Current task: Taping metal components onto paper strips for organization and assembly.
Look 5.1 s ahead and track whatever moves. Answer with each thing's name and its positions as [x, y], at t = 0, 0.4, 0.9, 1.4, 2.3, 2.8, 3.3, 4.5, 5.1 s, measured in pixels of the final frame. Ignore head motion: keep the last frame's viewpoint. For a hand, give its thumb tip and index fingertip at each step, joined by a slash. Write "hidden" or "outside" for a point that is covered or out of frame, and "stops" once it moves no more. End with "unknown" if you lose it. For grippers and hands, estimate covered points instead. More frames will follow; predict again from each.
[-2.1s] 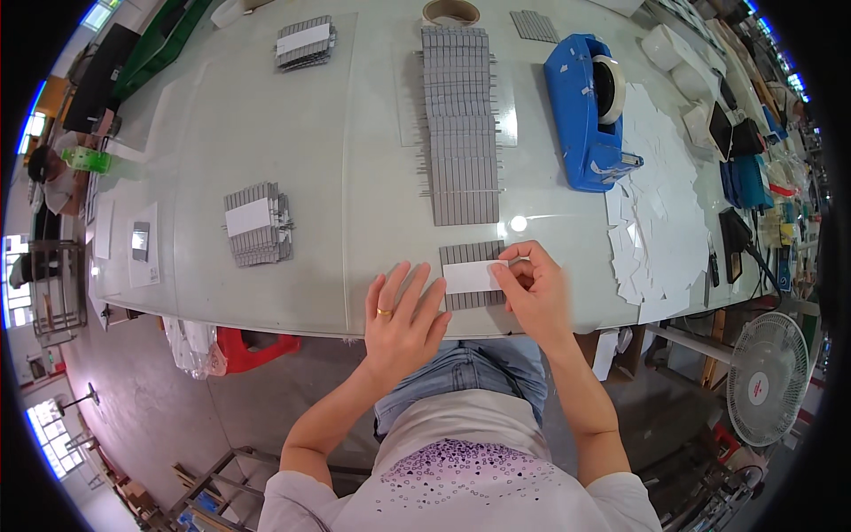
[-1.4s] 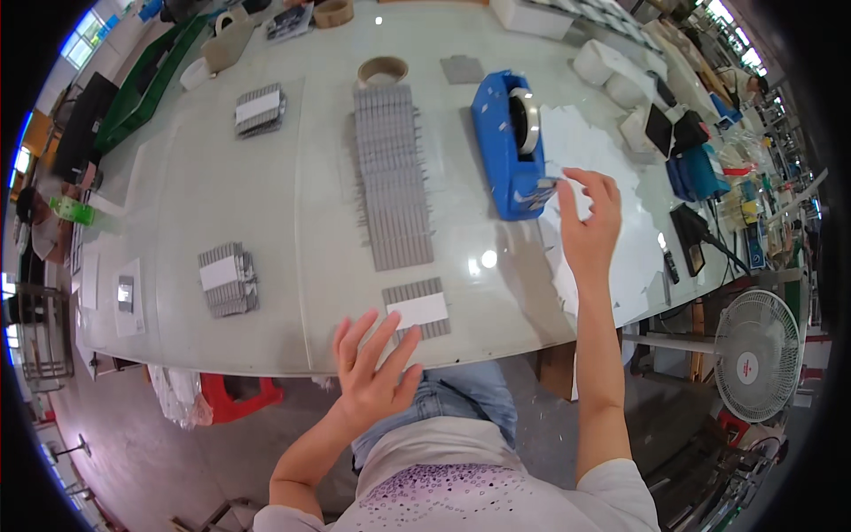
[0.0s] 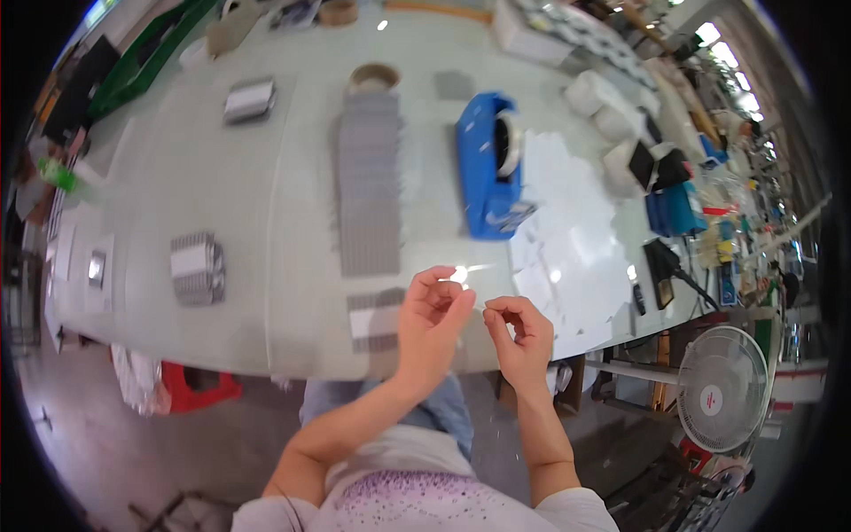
gray ribbed metal plate: [376, 321] [376, 321] [376, 321] [376, 321] [376, 321] [376, 321] [376, 321] [201, 276] [190, 258]
white paper strip: [376, 322] [376, 322] [376, 322] [376, 322] [376, 322] [376, 322] [376, 322] [202, 270] [190, 258]
piece of clear tape: [479, 306] [413, 356] [417, 351] [418, 351] [392, 333] [391, 332] [391, 332] hidden hidden
left hand: [463, 290]/[454, 282] [389, 373]/[386, 368] [406, 365]/[407, 367] [405, 373]/[401, 373] [372, 338]/[360, 344] [361, 338]/[340, 327] [361, 335]/[339, 325] [202, 296]/[202, 274] [251, 329]/[249, 305]
right hand: [490, 310]/[491, 304] [438, 351]/[439, 345] [425, 359]/[425, 355] [428, 361]/[430, 358] [411, 332]/[421, 333] [420, 331]/[430, 324] [383, 368]/[381, 333] [460, 336]/[453, 308] [408, 308]/[402, 281]

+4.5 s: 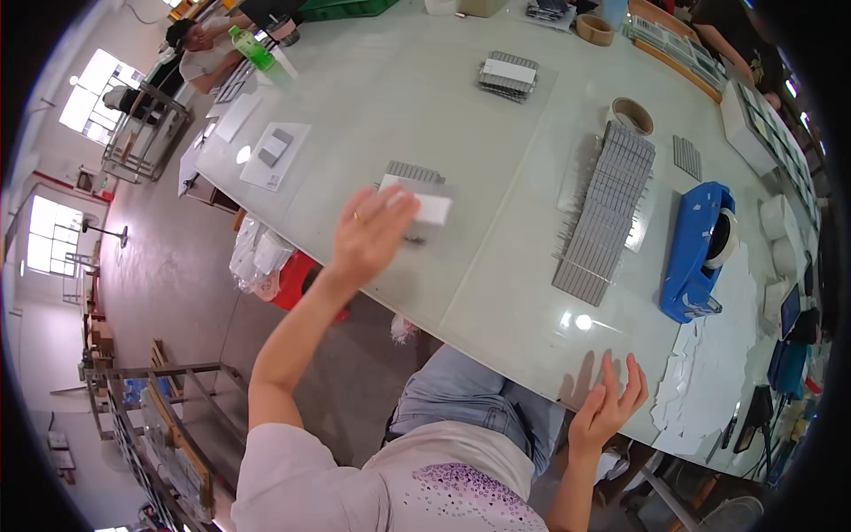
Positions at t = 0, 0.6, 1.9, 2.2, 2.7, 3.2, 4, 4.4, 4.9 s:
gray ribbed metal plate: [420, 213] [411, 189] stops
white paper strip: [424, 207] [410, 190] stops
gray ribbed metal plate: [586, 270] [586, 270] [585, 274] [587, 274] [583, 289] [570, 340] stops
white paper strip: hidden hidden hidden hidden hidden hidden [640, 395] [571, 342] [567, 340]
left hand: [401, 229]/[418, 211] [435, 283]/[451, 263] [517, 336]/[525, 335] [517, 338]/[525, 335] [513, 337]/[522, 336] [510, 340]/[520, 338] [499, 342]/[517, 333] [514, 352]/[529, 336] [514, 354]/[530, 338]
right hand: [605, 387]/[611, 360] [578, 340]/[589, 315] [600, 277]/[594, 257] [589, 315]/[588, 296] [566, 340]/[570, 321] [546, 391]/[555, 368] [628, 420]/[634, 418] [589, 350]/[587, 352] [582, 351]/[581, 351]

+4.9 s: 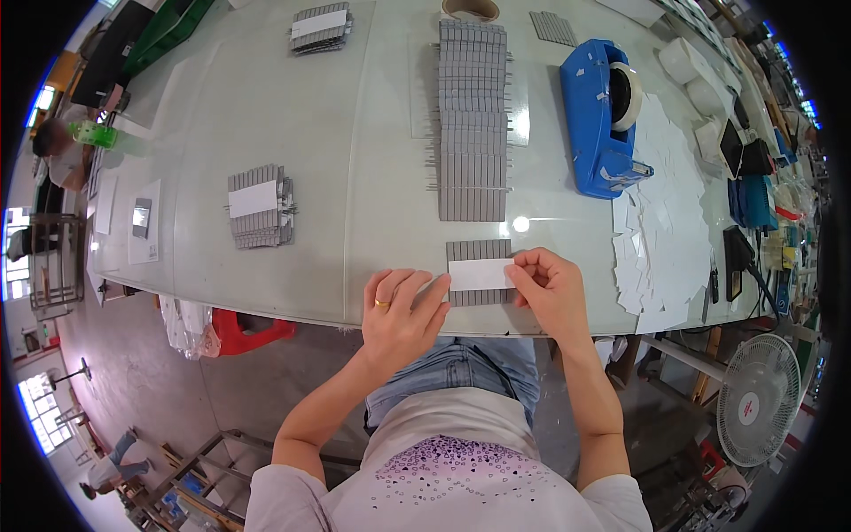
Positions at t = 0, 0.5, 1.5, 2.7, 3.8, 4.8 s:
piece of clear tape: hidden hidden [623, 195] [483, 334] [480, 289] [475, 289]
left hand: [440, 304]/[447, 282] [439, 311]/[447, 282] [610, 174]/[612, 178] [454, 340]/[448, 336] [455, 295]/[442, 287] [445, 296]/[428, 279]
right hand: [511, 270]/[511, 271] [520, 266]/[519, 265] [631, 220]/[630, 220] [503, 323]/[508, 320] [503, 289]/[518, 284] [491, 322]/[490, 290]

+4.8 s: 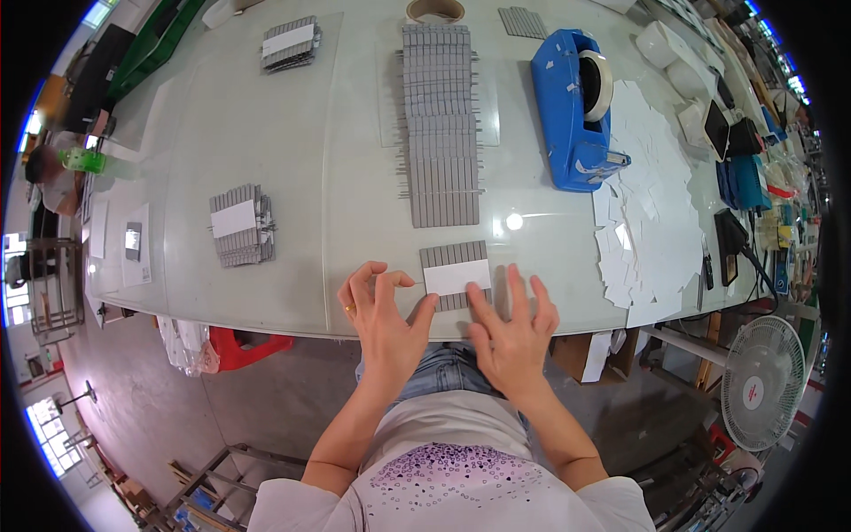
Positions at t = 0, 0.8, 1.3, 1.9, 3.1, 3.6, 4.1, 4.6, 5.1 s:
gray ribbed metal plate: [456, 275] [463, 273] [366, 304] [234, 218] stops
white paper strip: [456, 277] [468, 275] [371, 308] [234, 217] stops
left hand: [428, 302]/[409, 286] [466, 323]/[447, 270] [330, 311]/[345, 292] [242, 270]/[235, 235] [393, 190]/[391, 186] [394, 188]/[390, 184] [406, 205]/[406, 201] stops
right hand: [476, 325]/[472, 293] [514, 323]/[523, 279] [529, 321]/[531, 281] [501, 312]/[506, 273] [480, 182]/[464, 166] [472, 185]/[456, 172] [499, 199]/[499, 192] stops

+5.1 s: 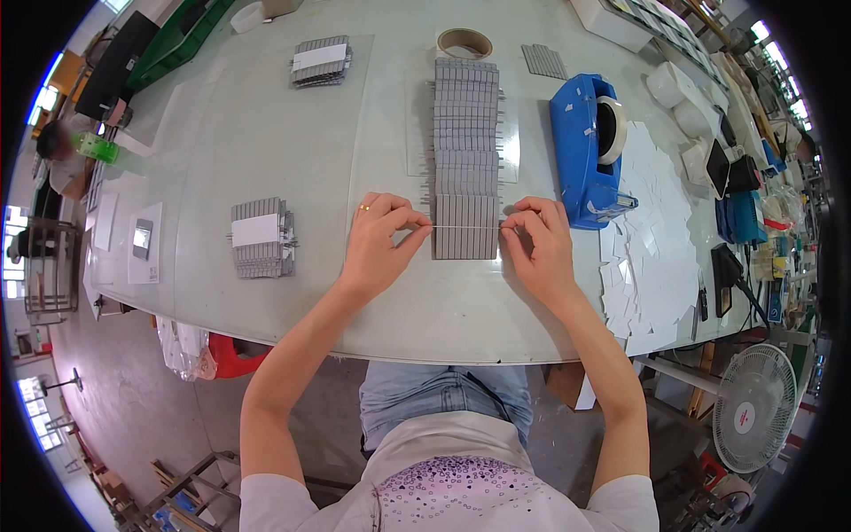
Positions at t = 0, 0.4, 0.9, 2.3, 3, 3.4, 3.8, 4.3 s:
gray ribbed metal plate: [465, 227] [473, 275] [479, 299] stops
left hand: [425, 230]/[424, 228] [429, 280]/[428, 278] [428, 310]/[434, 301] [441, 333]/[444, 311] [440, 336]/[444, 309] [440, 338]/[443, 309] [441, 337]/[442, 309] [436, 350]/[447, 327]
right hand: [511, 232]/[513, 228] [522, 275]/[524, 270] [521, 306]/[524, 299] [608, 323]/[612, 320] [511, 290]/[511, 287] [505, 293]/[507, 289] [503, 294]/[504, 289] [615, 240]/[614, 233]

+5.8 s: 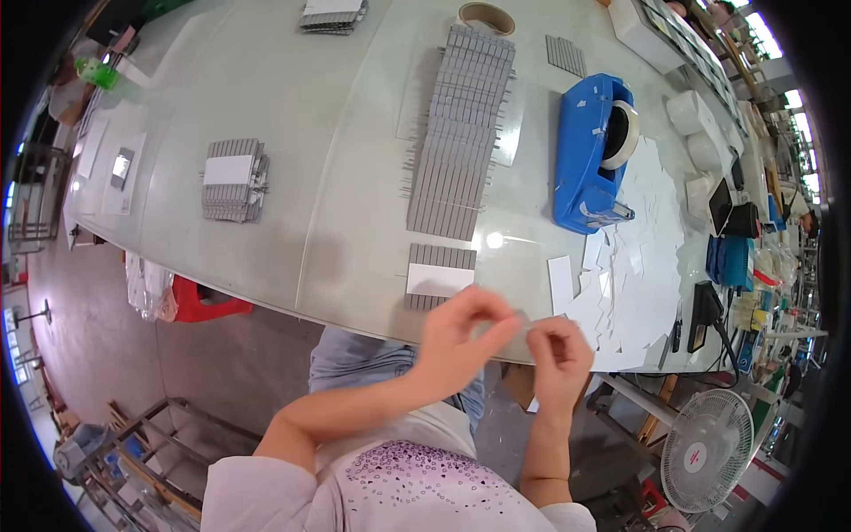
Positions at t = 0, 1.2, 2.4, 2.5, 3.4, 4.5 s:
piece of clear tape: [525, 323] [463, 324] [438, 310] [427, 319] [411, 324] [436, 299]
left hand: [512, 323]/[506, 302] [455, 336]/[453, 335] [409, 310]/[401, 311] [405, 331]/[395, 330] [405, 333]/[397, 333] [417, 298]/[407, 302]
right hand: [537, 330]/[538, 330] [468, 332]/[474, 329] [464, 314]/[475, 312] [447, 331]/[455, 327] [419, 333]/[423, 333] [461, 304]/[472, 306]

